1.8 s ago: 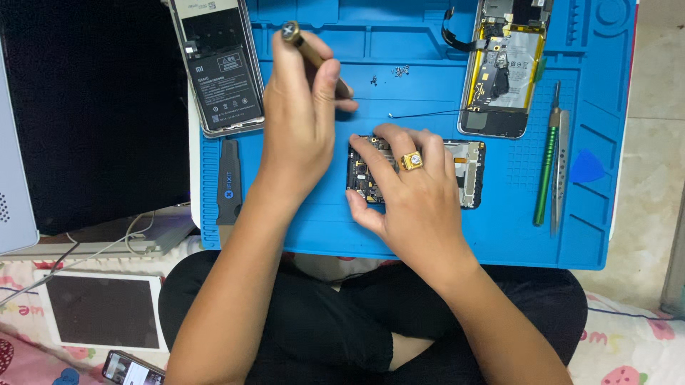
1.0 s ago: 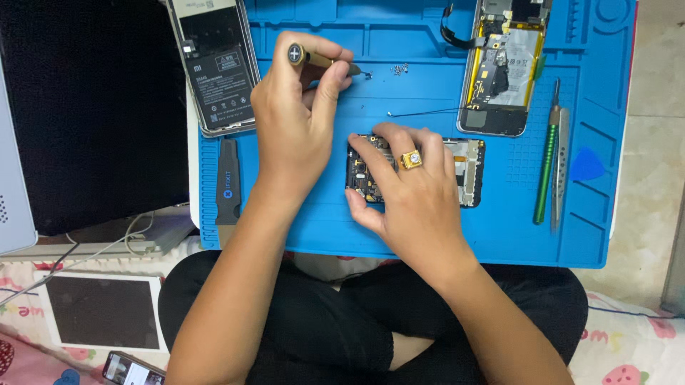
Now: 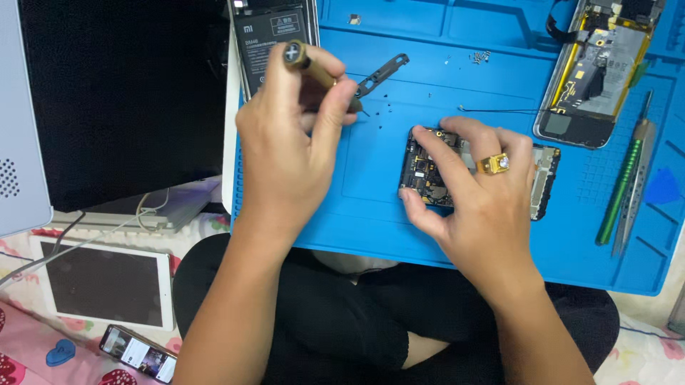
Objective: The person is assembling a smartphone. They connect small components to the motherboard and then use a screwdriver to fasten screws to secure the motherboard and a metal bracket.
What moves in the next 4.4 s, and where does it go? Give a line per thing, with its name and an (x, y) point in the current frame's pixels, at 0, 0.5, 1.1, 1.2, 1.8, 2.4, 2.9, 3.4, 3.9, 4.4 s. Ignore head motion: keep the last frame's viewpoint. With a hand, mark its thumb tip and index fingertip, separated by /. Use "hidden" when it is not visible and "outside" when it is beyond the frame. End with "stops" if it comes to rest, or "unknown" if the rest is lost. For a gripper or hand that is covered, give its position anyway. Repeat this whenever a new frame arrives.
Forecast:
gold precision screwdriver: (324, 79) (346, 87) (348, 74) (337, 69) (349, 71) (386, 101) (395, 106) (395, 106) (396, 107) (381, 98)
tiny black screw: hidden hidden hidden hidden (408, 103) (431, 154) (432, 159) (432, 161) (432, 161) (427, 135)
left hand: (346, 81)/(337, 77) (368, 87)/(357, 80) (364, 74)/(354, 71) (355, 65)/(347, 62) (366, 73)/(358, 55) (398, 105)/(359, 33) (407, 111)/(374, 44) (406, 111)/(373, 45) (407, 113)/(375, 44) (397, 111)/(356, 44)
right hand: (406, 184)/(418, 134) (405, 185)/(420, 132) (406, 186)/(419, 132) (407, 185)/(420, 133) (406, 182)/(416, 146) (409, 178)/(418, 146) (422, 169)/(422, 148) (429, 166)/(426, 152) (430, 165)/(426, 153) (403, 187)/(417, 146)

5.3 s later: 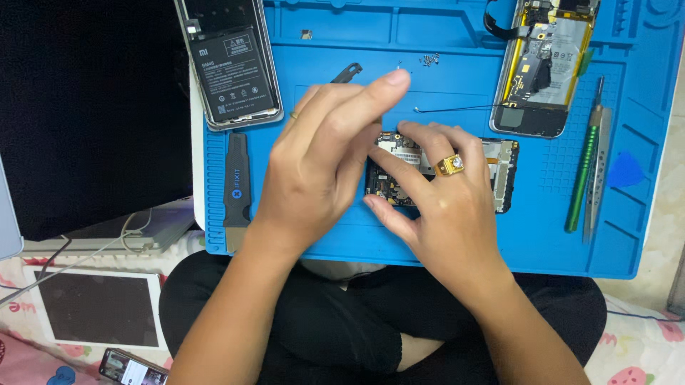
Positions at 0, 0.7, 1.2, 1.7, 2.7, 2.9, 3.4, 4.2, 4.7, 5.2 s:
gold precision screwdriver: hidden (374, 114) (380, 121) (348, 104) (288, 74) (289, 75) (291, 74) (361, 123) (362, 125) (367, 129)
tiny black screw: hidden hidden hidden hidden (336, 117) (336, 113) (340, 110) (409, 163) stops
left hand: (377, 120)/(390, 85) (387, 116)/(401, 84) (393, 123)/(409, 92) (390, 126)/(411, 91) (301, 84)/(251, 16) (300, 86)/(253, 21) (302, 85)/(252, 21) (376, 142)/(329, 74) (375, 142)/(330, 74) (381, 148)/(337, 80)
right hand: (368, 187)/(373, 148) (367, 188)/(374, 153) (369, 186)/(379, 156) (368, 186)/(380, 155) (366, 192)/(379, 141) (363, 194)/(382, 137) (366, 189)/(389, 137) (402, 163)/(419, 163) stops

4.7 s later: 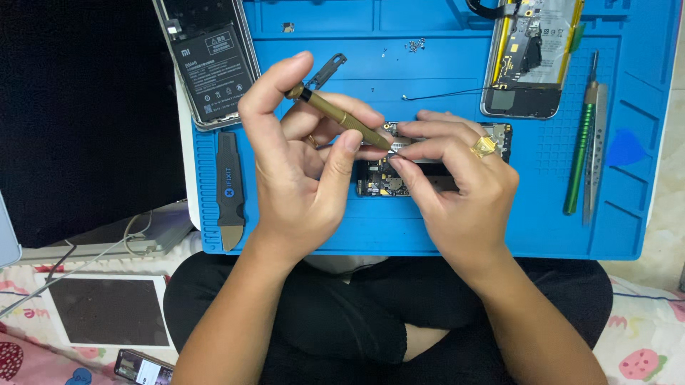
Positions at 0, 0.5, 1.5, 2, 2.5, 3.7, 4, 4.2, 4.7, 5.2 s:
gold precision screwdriver: (341, 118) (346, 121) hidden hidden hidden hidden hidden hidden (341, 127) (273, 81)
left hand: (356, 134)/(305, 67) (363, 139)/(312, 72) (358, 159)/(340, 134) (366, 178)/(389, 177) (359, 178)/(381, 176) (381, 193)/(396, 188) (381, 196)/(398, 189) (379, 194)/(386, 185) (350, 150)/(331, 93) (295, 95)/(236, 36)
right hand: (391, 150)/(404, 156) (390, 151)/(404, 156) (374, 171)/(366, 146) (376, 168)/(382, 144) (375, 168)/(369, 145) (375, 174)/(370, 146) (374, 177)/(373, 149) (375, 171)/(373, 145) (373, 175)/(371, 141) (373, 180)/(377, 130)

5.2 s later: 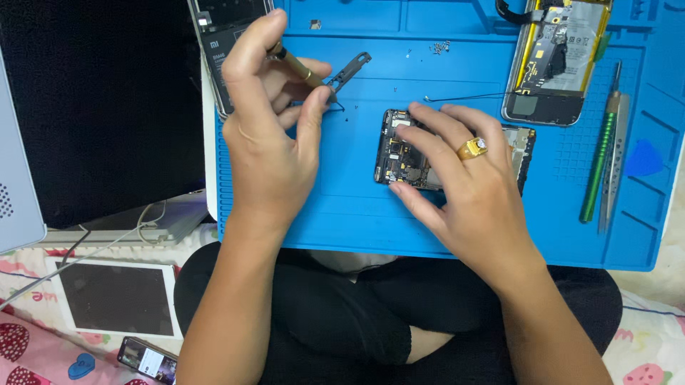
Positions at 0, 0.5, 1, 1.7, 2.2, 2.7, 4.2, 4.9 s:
gold precision screwdriver: (305, 74) (359, 107) (371, 113) (375, 116) (376, 117) (355, 112) hidden hidden
tiny black screw: (344, 109) (410, 146) (417, 153) (416, 156) (419, 156) (387, 132) hidden hidden
left hand: (323, 89)/(275, 27) (378, 129)/(324, 58) (388, 133)/(340, 61) (393, 136)/(344, 65) (396, 138)/(345, 67) (374, 131)/(338, 80) (394, 120)/(407, 105) (393, 130)/(416, 102)
right hand: (393, 177)/(401, 128) (406, 157)/(419, 143) (415, 152)/(423, 154) (413, 151)/(424, 156) (414, 152)/(426, 156) (391, 171)/(411, 125) (384, 171)/(397, 129) (387, 170)/(401, 127)

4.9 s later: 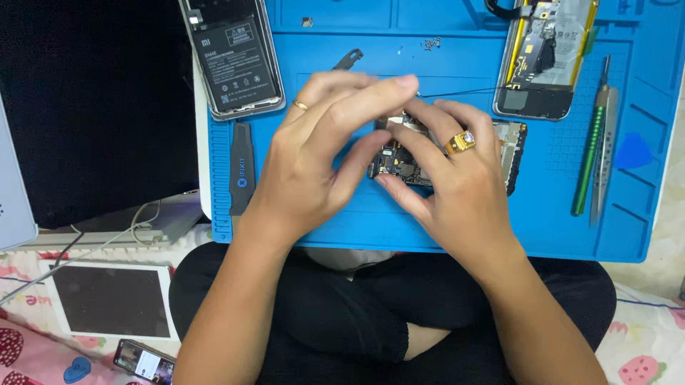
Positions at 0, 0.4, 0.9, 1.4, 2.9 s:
gold precision screwdriver: hidden (378, 117) (376, 115) (335, 91) (355, 106)
left hand: (383, 126)/(403, 96) (374, 121)/(387, 84) (390, 119)/(385, 74) (354, 108)/(305, 45) (369, 120)/(360, 91)
right hand: (379, 166)/(391, 123) (377, 168)/(390, 124) (375, 166)/(389, 126) (374, 171)/(389, 124) (403, 149)/(410, 140)

